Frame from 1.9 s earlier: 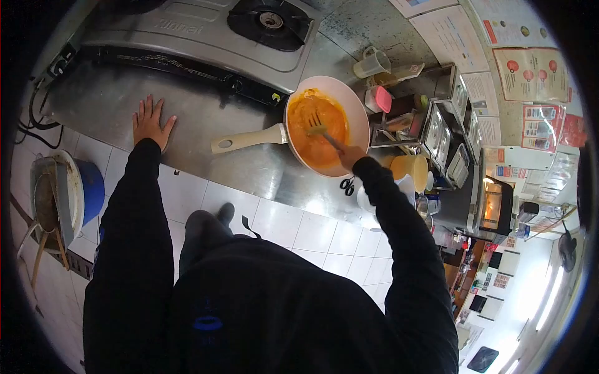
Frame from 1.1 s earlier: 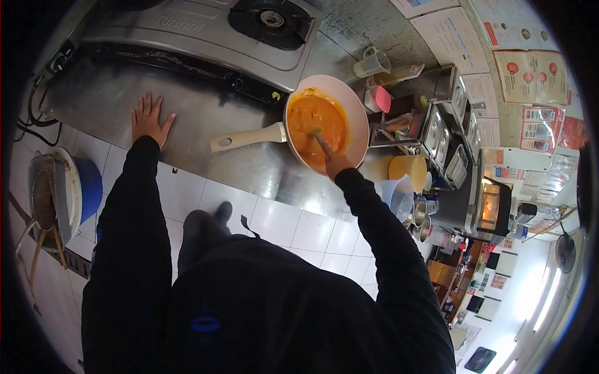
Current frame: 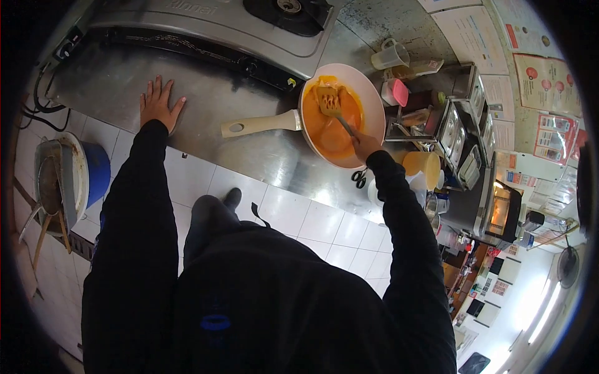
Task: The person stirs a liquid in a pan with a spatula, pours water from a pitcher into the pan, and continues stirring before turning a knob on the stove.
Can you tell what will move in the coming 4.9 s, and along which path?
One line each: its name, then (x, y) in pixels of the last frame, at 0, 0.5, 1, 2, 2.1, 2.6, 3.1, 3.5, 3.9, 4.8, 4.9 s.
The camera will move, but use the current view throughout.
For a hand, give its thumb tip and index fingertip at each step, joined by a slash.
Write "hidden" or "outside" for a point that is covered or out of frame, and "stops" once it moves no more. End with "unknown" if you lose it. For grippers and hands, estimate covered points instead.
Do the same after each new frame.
slotted spatula with grey handle: (339, 116) (335, 128) (338, 119) (369, 117) (379, 111) (380, 126) (349, 146) (348, 119) (360, 117) (343, 122) (341, 124)
right hand: (352, 137)/(349, 124) (344, 148)/(339, 134) (345, 139)/(341, 123) (397, 128)/(389, 119) (405, 117)/(399, 112) (405, 130)/(401, 128) (370, 159)/(365, 157) (364, 141)/(362, 140) (384, 145)/(379, 129) (354, 142)/(352, 131) (351, 143)/(349, 133)

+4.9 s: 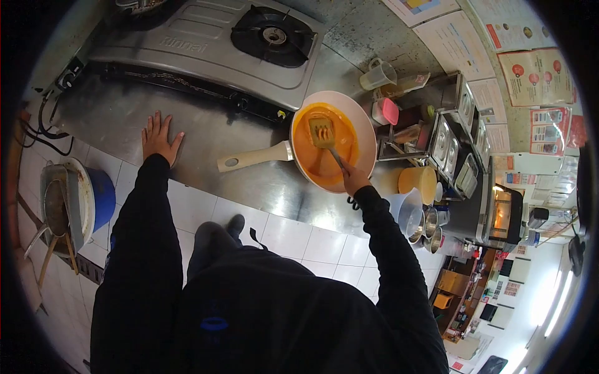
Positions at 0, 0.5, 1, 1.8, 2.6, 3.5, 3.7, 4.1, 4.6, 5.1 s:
slotted spatula with grey handle: (332, 150) (333, 149) (333, 155) (366, 119) (349, 172) (336, 162) (337, 161) (340, 156) (326, 158) (344, 151)
right hand: (342, 168)/(340, 158) (339, 167)/(336, 155) (343, 173)/(337, 158) (390, 124)/(386, 121) (372, 181)/(370, 177) (351, 183)/(348, 170) (350, 179)/(346, 166) (348, 172)/(343, 155) (335, 173)/(331, 156) (369, 163)/(359, 152)

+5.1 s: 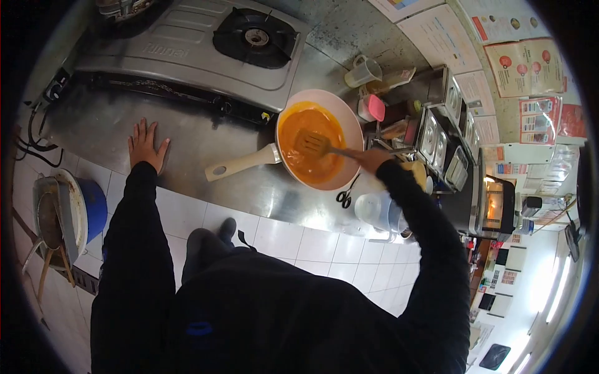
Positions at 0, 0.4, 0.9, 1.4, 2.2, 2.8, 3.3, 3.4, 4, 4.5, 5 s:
slotted spatula with grey handle: (330, 150) (356, 123) (344, 149) (325, 153) (314, 150) (318, 155) (320, 148) (319, 155) (344, 135) (356, 132) (333, 168)
right hand: (356, 161)/(346, 151) (377, 124)/(369, 118) (372, 151)/(364, 144) (355, 161)/(347, 153) (327, 170)/(321, 157) (331, 171)/(321, 156) (329, 166)/(321, 149) (332, 174)/(323, 159) (377, 142)/(366, 133) (378, 130)/(376, 131) (352, 176)/(350, 172)

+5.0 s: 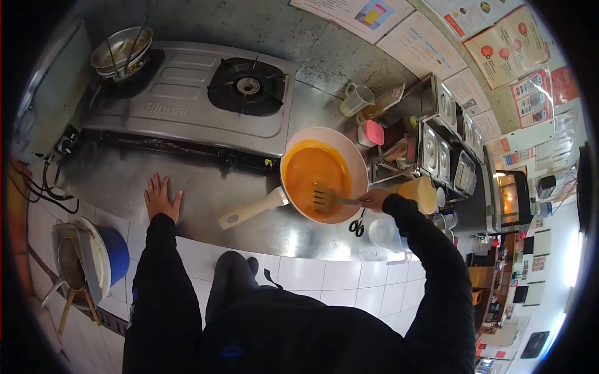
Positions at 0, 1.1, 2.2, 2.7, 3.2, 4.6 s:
slotted spatula with grey handle: (340, 201) (328, 181) (316, 188) (324, 184) (357, 160) (327, 181)
right hand: (359, 205)/(357, 201) (353, 208)/(348, 193) (326, 200)/(322, 189) (331, 198)/(329, 186) (377, 163)/(374, 159) (352, 208)/(348, 195)

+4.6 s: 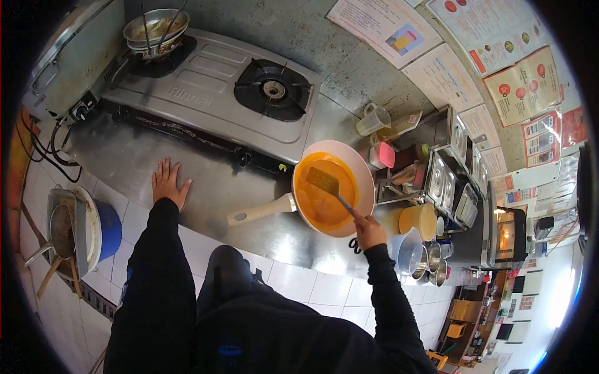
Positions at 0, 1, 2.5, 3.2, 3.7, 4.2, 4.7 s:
slotted spatula with grey handle: (337, 194) (330, 198) (356, 218) (333, 187) (335, 192) (339, 190) (328, 202)
right hand: (357, 224)/(355, 211) (343, 213)/(343, 208) (380, 224)/(374, 218) (349, 211)/(349, 201) (351, 220)/(349, 208) (353, 220)/(353, 207) (339, 217)/(337, 207)

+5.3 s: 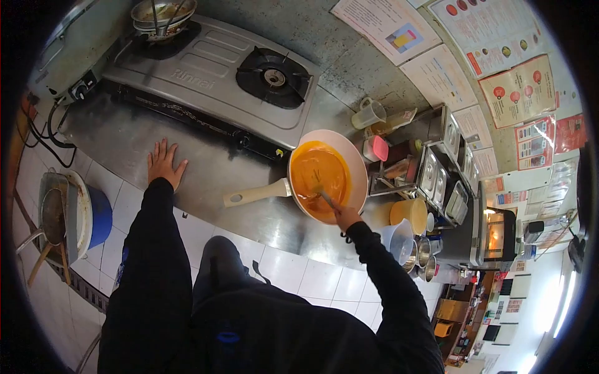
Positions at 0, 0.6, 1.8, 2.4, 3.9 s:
slotted spatula with grey handle: (324, 194) (320, 191) (356, 198) (323, 181) (326, 183)
right hand: (332, 209)/(330, 198) (329, 207)/(326, 195) (379, 201)/(374, 194) (337, 199)/(337, 195) (334, 198)/(332, 190)

